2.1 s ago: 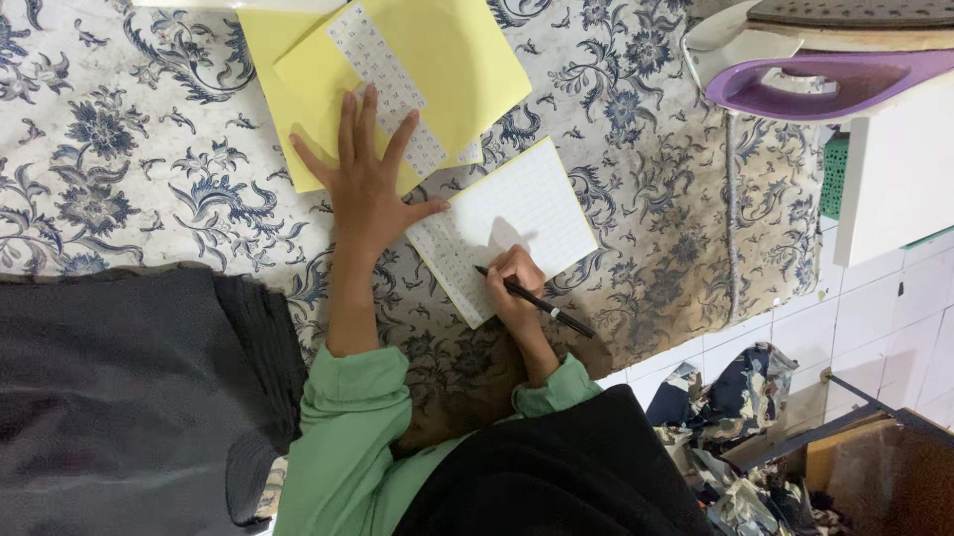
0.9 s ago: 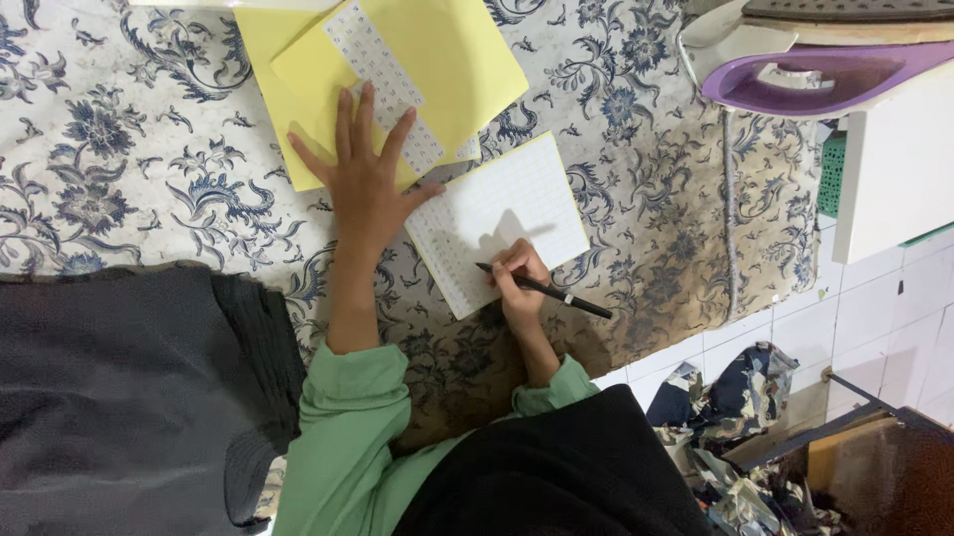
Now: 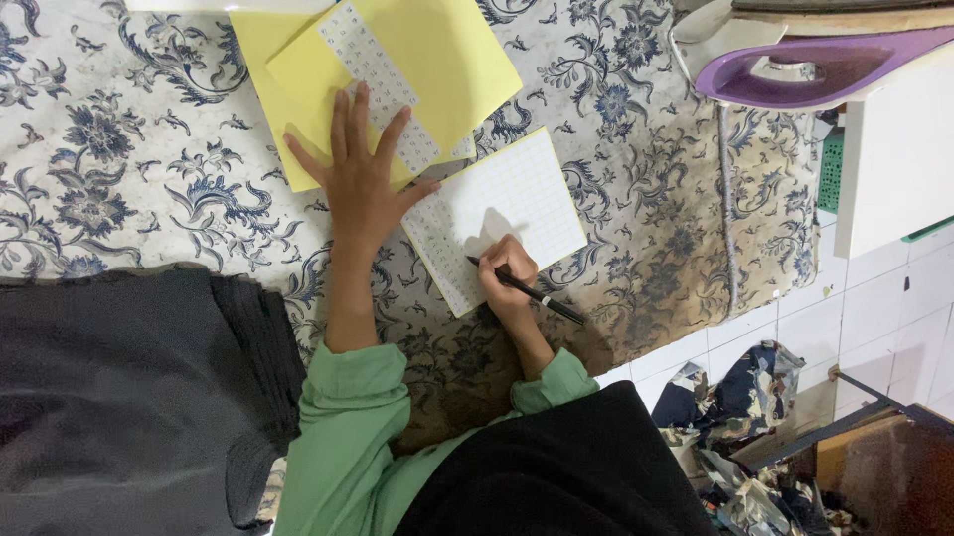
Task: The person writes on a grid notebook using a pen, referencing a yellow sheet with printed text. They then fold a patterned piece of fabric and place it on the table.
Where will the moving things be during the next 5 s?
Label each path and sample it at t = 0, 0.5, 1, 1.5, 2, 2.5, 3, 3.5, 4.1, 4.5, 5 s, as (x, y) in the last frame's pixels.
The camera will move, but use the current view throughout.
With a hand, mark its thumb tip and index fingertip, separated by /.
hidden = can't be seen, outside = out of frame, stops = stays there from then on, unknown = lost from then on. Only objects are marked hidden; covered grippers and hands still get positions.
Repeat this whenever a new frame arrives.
black pen: (529, 292) (530, 291) (535, 293) (533, 292) (535, 291) (549, 303) (534, 303) (535, 304) (538, 308) (539, 308) (557, 294)
right hand: (483, 257)/(499, 271) (488, 255)/(501, 269) (489, 261)/(505, 274) (490, 261)/(507, 274) (494, 260)/(508, 271) (504, 270)/(516, 285) (492, 269)/(504, 283) (495, 268)/(508, 285) (494, 275)/(508, 286) (500, 275)/(514, 288) (507, 265)/(518, 278)

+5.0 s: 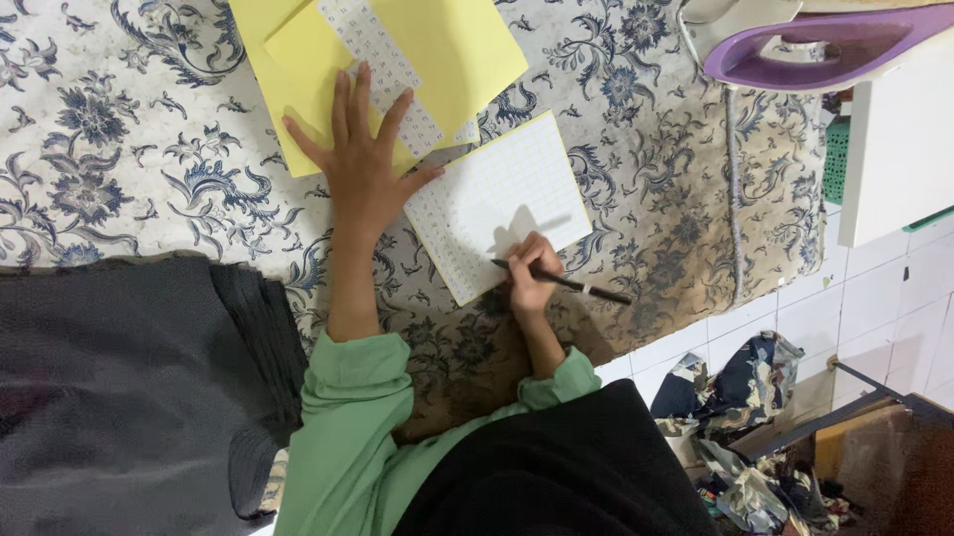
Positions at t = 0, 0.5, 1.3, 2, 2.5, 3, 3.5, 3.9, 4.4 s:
black pen: (562, 281) (556, 287) (543, 291) stops

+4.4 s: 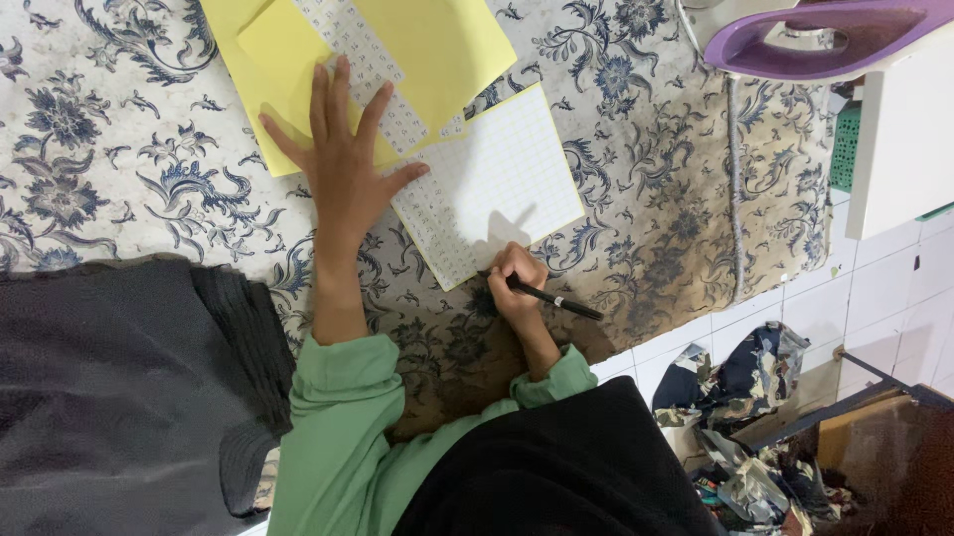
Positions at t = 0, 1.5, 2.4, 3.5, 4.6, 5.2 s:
black pen: (541, 295) (481, 170) (537, 138) (615, 154) (543, 96) (491, 96)
white grid label sheet: (486, 186) (475, 192) (479, 179) (489, 157) (460, 67) (462, 74)
left hand: (431, 175)/(390, 88) (409, 133)/(369, 60) (386, 112)/(356, 54) (377, 118)/(359, 69) (417, 88)/(398, 32) (477, 139)/(473, 119)
right hand: (497, 266)/(513, 277) (445, 158)/(483, 120) (512, 132)/(569, 103) (593, 103)/(630, 116) (551, 87)/(627, 47) (507, 89)/(509, 55)

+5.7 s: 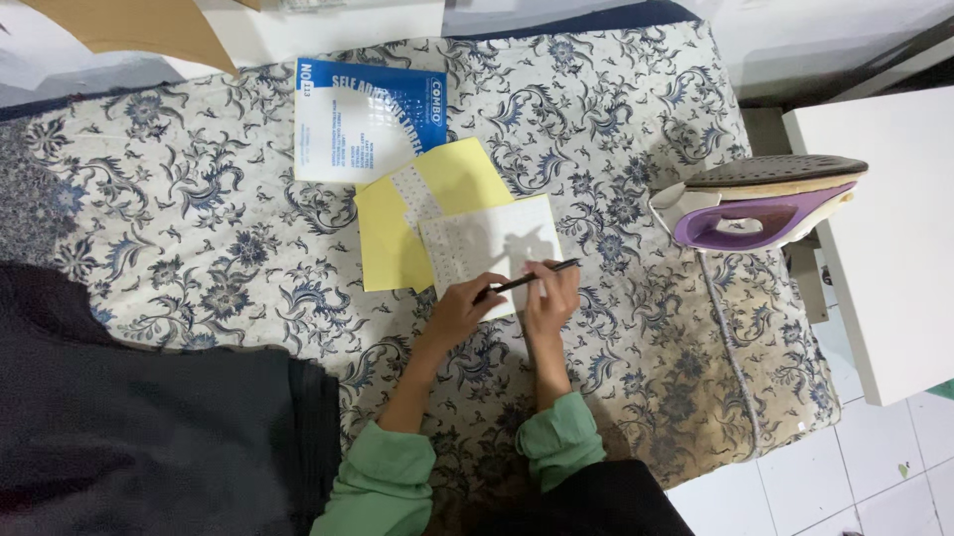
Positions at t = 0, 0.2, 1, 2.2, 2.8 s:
black pen: (528, 278) (595, 280) (487, 302) hidden hidden
yellow sheet with wide label strip: (435, 191) (435, 191) (435, 191) (435, 191) (437, 210)
left hand: (500, 295)/(502, 284) (465, 281)/(485, 275) (452, 280)/(474, 271) (433, 242)/(415, 219) (418, 245)/(373, 225)
right hand: (538, 271)/(535, 263) (569, 271)/(567, 260) (466, 295)/(463, 288) outside (485, 183)/(484, 161)

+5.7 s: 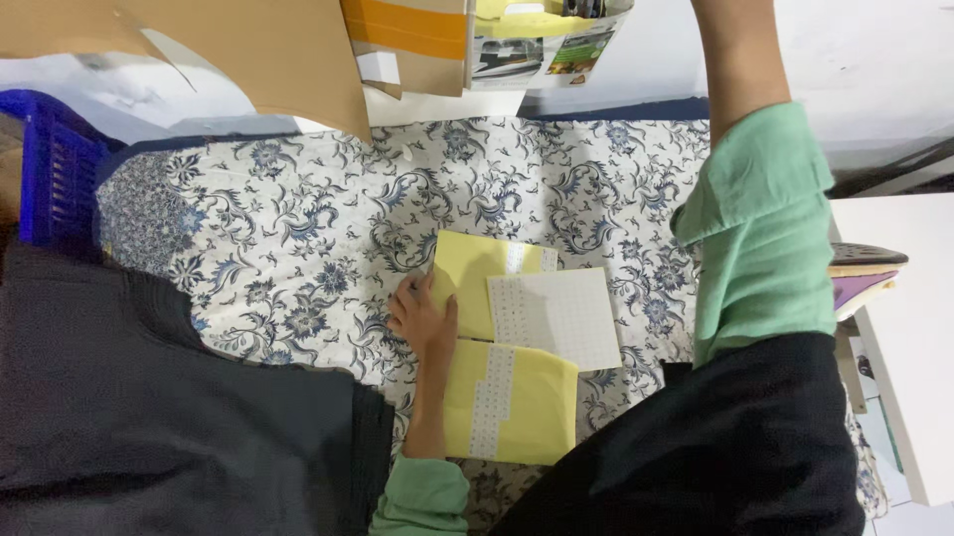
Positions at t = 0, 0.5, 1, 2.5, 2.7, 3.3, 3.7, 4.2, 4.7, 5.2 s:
white grid label sheet: (553, 319) (553, 319) (553, 319) (586, 294) (548, 303) (451, 293) (427, 280) (487, 363) (464, 349) (464, 349)
yellow sheet with wide label strip: (507, 402) (507, 402) (507, 402) (507, 402) (507, 402) (507, 402) (499, 412) (526, 339) (524, 331) (524, 331)
yellow sheet with narrow label strip: (480, 278) (480, 278) (480, 278) (476, 280) (458, 290) (407, 271) (371, 270) (464, 303) (441, 319) (441, 319)
left hand: (454, 300)/(428, 275) (451, 298)/(426, 274) (446, 301)/(422, 277) (416, 322)/(413, 316) (424, 322)/(420, 314) (418, 321)/(395, 308) (397, 324)/(366, 314) (459, 328)/(444, 297) outside outside

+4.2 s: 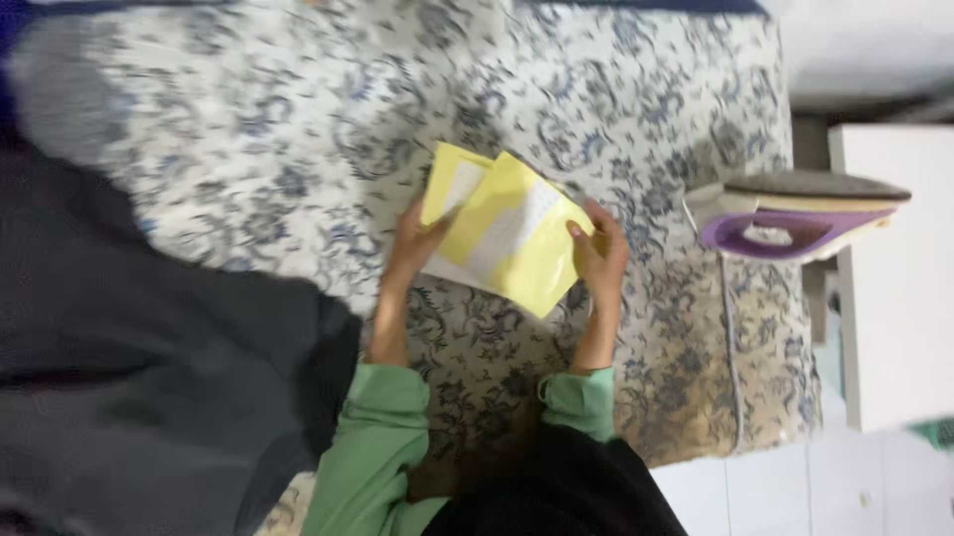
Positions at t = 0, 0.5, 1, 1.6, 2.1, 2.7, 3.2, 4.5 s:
white grid label sheet: (474, 253) (451, 235) stops
yellow sheet with narrow label strip: (456, 186) (429, 201) stops
bundle of patterned fabric scraps: hidden (116, 512) (116, 512) (116, 512) (59, 524) (58, 510) (56, 500) outside
left hand: (449, 215)/(435, 181) (259, 468)/(244, 470) outside outside (41, 428)/(64, 411) (54, 339)/(85, 326) (34, 463)/(57, 446) outside
right hand: (580, 234)/(593, 215) (507, 312)/(514, 294) (388, 370)/(387, 356) (439, 357)/(447, 353) (469, 377)/(475, 376) (439, 395)/(443, 392) (441, 394)/(446, 387) (422, 364)/(426, 353)

